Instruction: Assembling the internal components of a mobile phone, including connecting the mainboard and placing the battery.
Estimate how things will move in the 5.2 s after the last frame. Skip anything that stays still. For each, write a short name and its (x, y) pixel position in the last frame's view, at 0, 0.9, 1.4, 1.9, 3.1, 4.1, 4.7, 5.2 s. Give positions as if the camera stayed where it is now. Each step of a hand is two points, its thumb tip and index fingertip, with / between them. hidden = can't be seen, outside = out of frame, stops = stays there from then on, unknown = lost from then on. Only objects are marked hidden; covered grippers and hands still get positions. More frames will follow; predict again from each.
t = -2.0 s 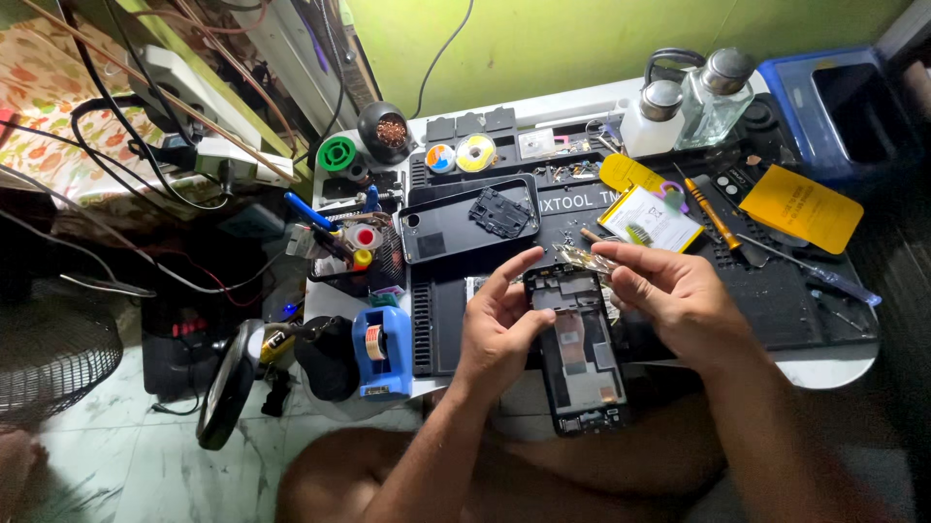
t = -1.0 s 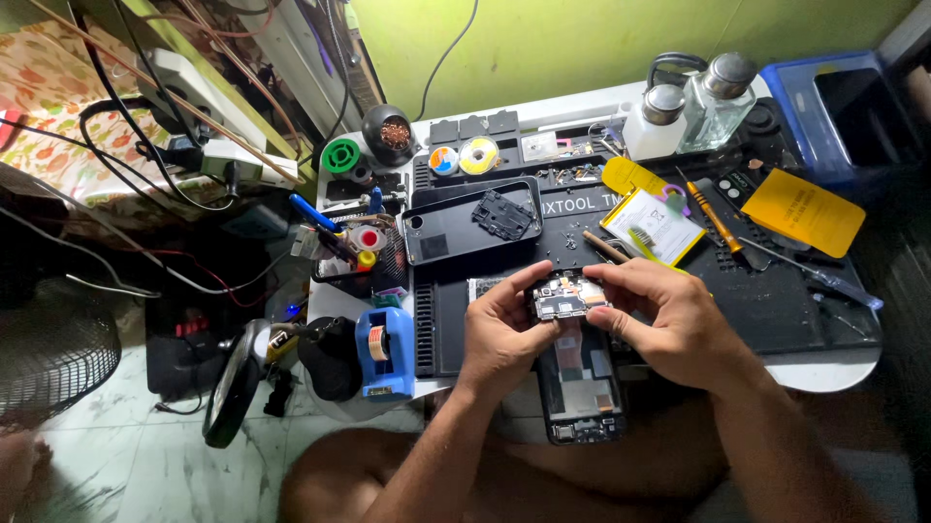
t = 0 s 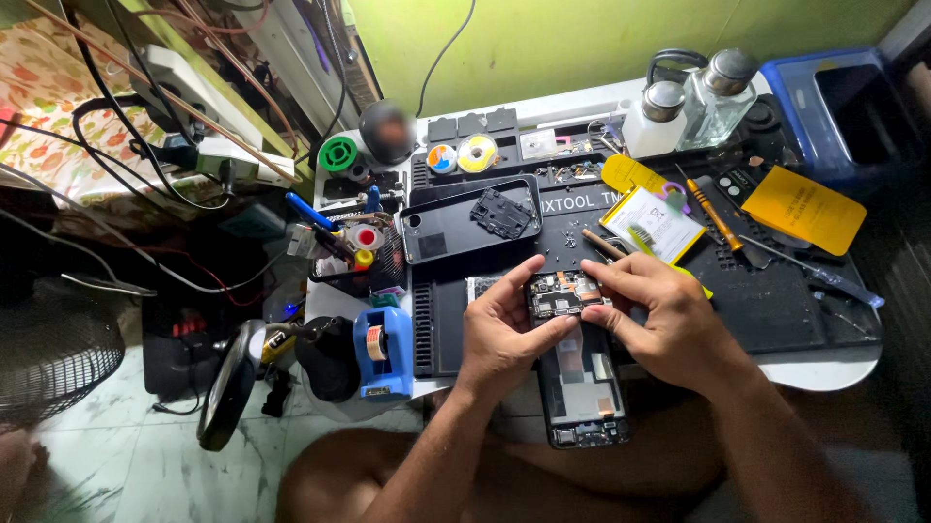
open black phone chassis: (579, 360) (580, 359) (576, 360) (578, 348) (562, 337) (552, 333) stops
phone mainboard: (563, 293) (561, 296) (562, 296) (559, 286) (537, 279) stops
left hand: (573, 323)/(541, 255) (574, 322)/(544, 258) (575, 321)/(548, 263) (544, 292)/(541, 264) (540, 293)/(549, 270) (573, 311)/(537, 268) stops
right hand: (587, 308)/(585, 267) (581, 310)/(573, 277) (581, 315)/(576, 281) (597, 297)/(611, 229) (587, 322)/(579, 266) (586, 335)/(568, 275) (591, 340)/(567, 274) (584, 314)/(572, 275)

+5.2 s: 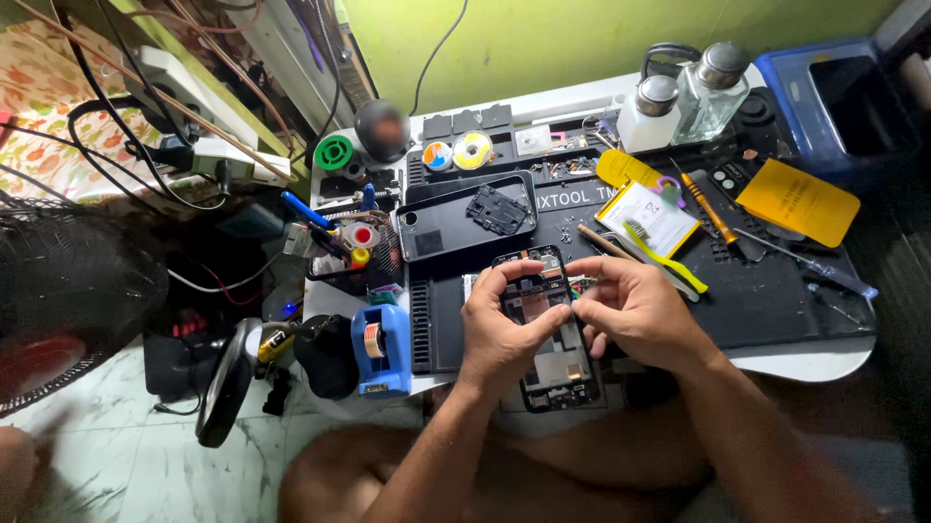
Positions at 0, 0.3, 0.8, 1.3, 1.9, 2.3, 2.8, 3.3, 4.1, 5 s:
phone mainboard: (529, 275) (535, 277) (540, 283) (537, 284) (539, 282) (538, 284) (540, 283) (546, 282) stops
left hand: (570, 307)/(539, 264) (572, 311)/(544, 268) (563, 299)/(547, 278) (560, 296)/(547, 278) (558, 295)/(547, 279) (558, 293)/(549, 280) (544, 292)/(553, 281) (539, 312)/(558, 278) (549, 301)/(553, 270) (539, 304)/(553, 282)
right hand: (578, 308)/(566, 269) (576, 296)/(566, 276) (576, 282)/(568, 281) (575, 280)/(567, 283) (574, 276)/(568, 285) (579, 269)/(566, 286) (574, 293)/(564, 277) (574, 301)/(564, 271) (569, 305)/(561, 277) (566, 307)/(562, 281)

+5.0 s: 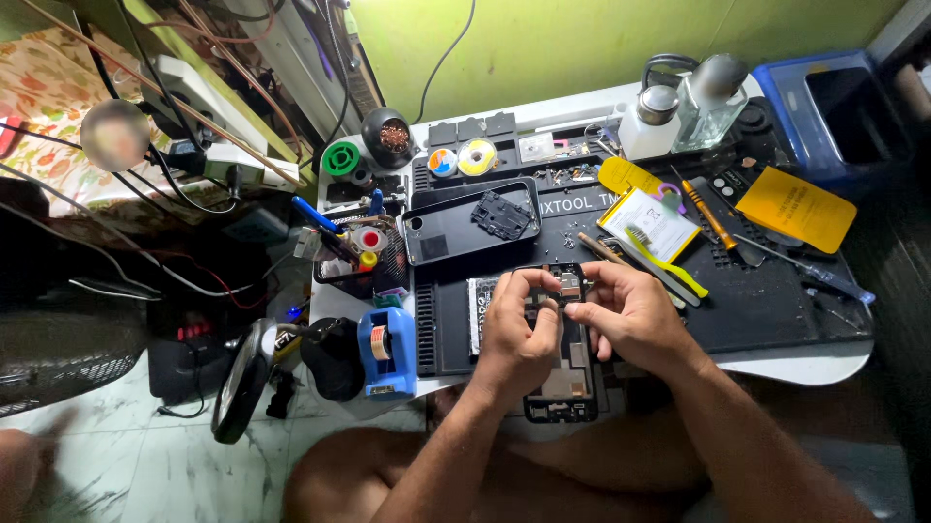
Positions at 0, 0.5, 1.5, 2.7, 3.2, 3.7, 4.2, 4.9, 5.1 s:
left hand: (545, 307)/(558, 286) (549, 305)/(560, 285) (550, 304)/(561, 282) (550, 304)/(558, 272) (548, 304)/(555, 273) (555, 305)/(558, 272) (538, 290)/(525, 255) (538, 297)/(547, 270) (561, 303)/(551, 285)
right hand: (570, 310)/(567, 285) (567, 309)/(564, 282) (559, 308)/(562, 284) (561, 307)/(564, 286) (562, 304)/(562, 285) (565, 306)/(561, 281) (589, 288)/(569, 276) (589, 301)/(574, 270) (586, 301)/(572, 277)

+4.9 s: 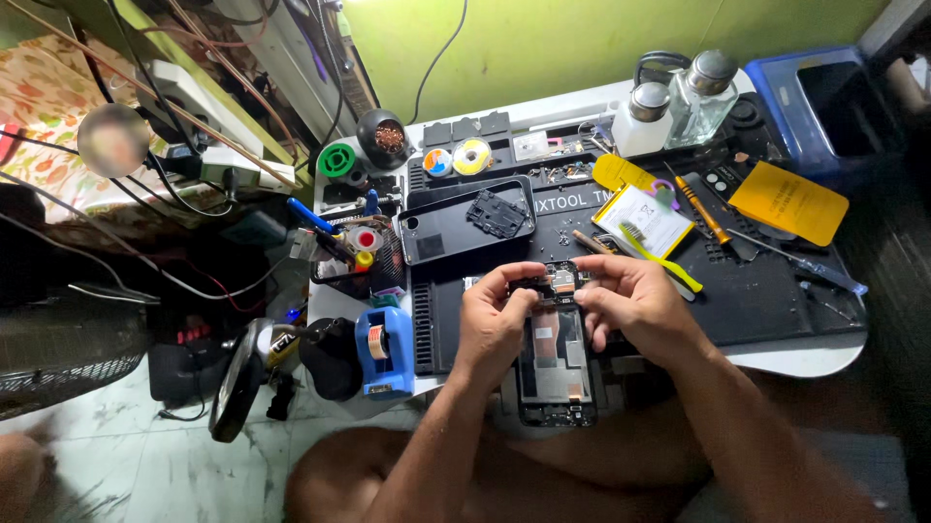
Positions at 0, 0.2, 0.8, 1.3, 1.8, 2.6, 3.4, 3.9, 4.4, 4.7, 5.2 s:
phone mainboard: (545, 283) (543, 289) (540, 298) (537, 300) (536, 300) stops
left hand: (532, 294)/(541, 267) (554, 299)/(545, 281) (557, 303)/(555, 266) (553, 301)/(556, 273) (552, 295)/(552, 273) (550, 290)/(550, 271) (548, 292)/(547, 279) (550, 292)/(548, 285) stops
right hand: (583, 297)/(568, 266) (579, 296)/(566, 273) (575, 296)/(571, 272) (569, 298)/(567, 277) (569, 302)/(564, 278) (571, 308)/(556, 284) (570, 297)/(557, 279) (564, 298)/(555, 275) (562, 305)/(566, 279) stops

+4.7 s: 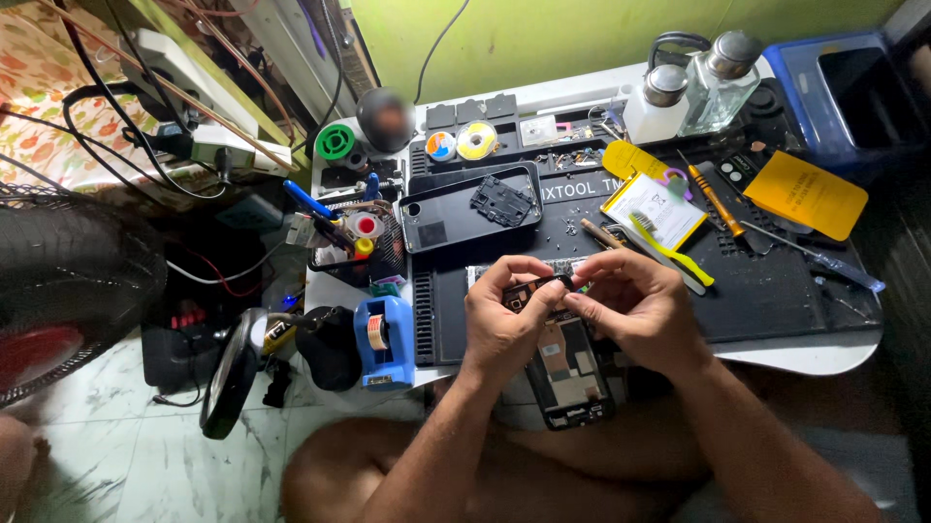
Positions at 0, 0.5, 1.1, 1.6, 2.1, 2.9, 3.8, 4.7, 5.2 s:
left hand: (559, 285)/(551, 272) (563, 287)/(549, 275) (564, 290)/(558, 275) (566, 299)/(556, 281) (570, 302)/(561, 287) (572, 302)/(566, 286) (576, 304)/(568, 284) (572, 302)/(567, 279) (567, 296)/(563, 272)
right hand: (570, 300)/(571, 274) (575, 302)/(576, 275) (575, 293)/(575, 276) (572, 298)/(572, 281) (573, 301)/(570, 284) (572, 304)/(572, 291) (575, 304)/(577, 292) (576, 300)/(577, 292) (589, 292)/(580, 281)

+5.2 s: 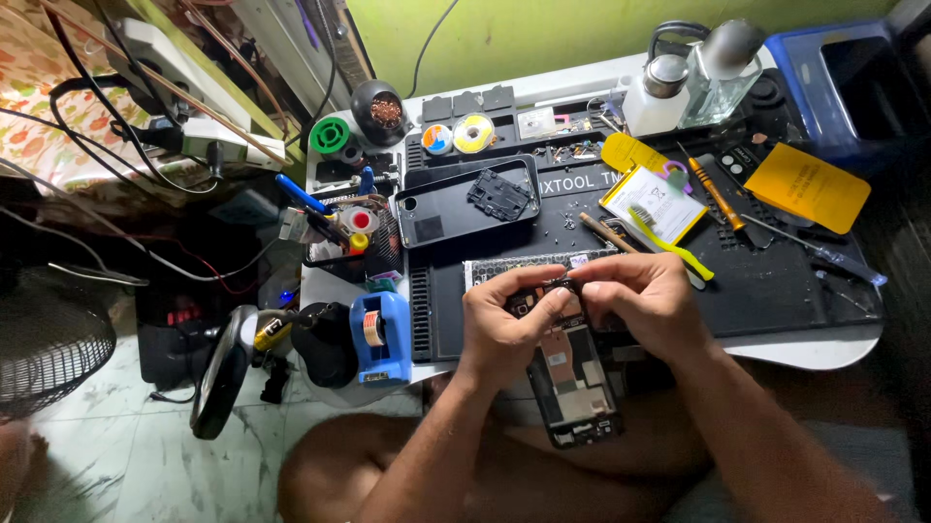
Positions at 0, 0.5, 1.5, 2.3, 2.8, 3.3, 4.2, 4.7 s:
open black phone chassis: (566, 362) (567, 367) (566, 365) (565, 364) (562, 364) (566, 361) (550, 314) (556, 322)
phone mainboard: (541, 301) (543, 300) (543, 300) (543, 299) (545, 300) (545, 300) (547, 255) (551, 265)
left hand: (566, 290)/(561, 267) (558, 279)/(551, 270) (563, 281)/(556, 271) (564, 281)/(560, 271) (569, 288)/(565, 274) (563, 290)/(558, 267) (549, 291)/(526, 237) (541, 307)/(537, 247)
right hand: (588, 286)/(578, 275) (580, 308)/(570, 261) (578, 310)/(561, 267) (579, 312)/(559, 267) (580, 313)/(558, 273) (579, 287)/(571, 262) (580, 264)/(593, 225) (581, 273)/(588, 241)

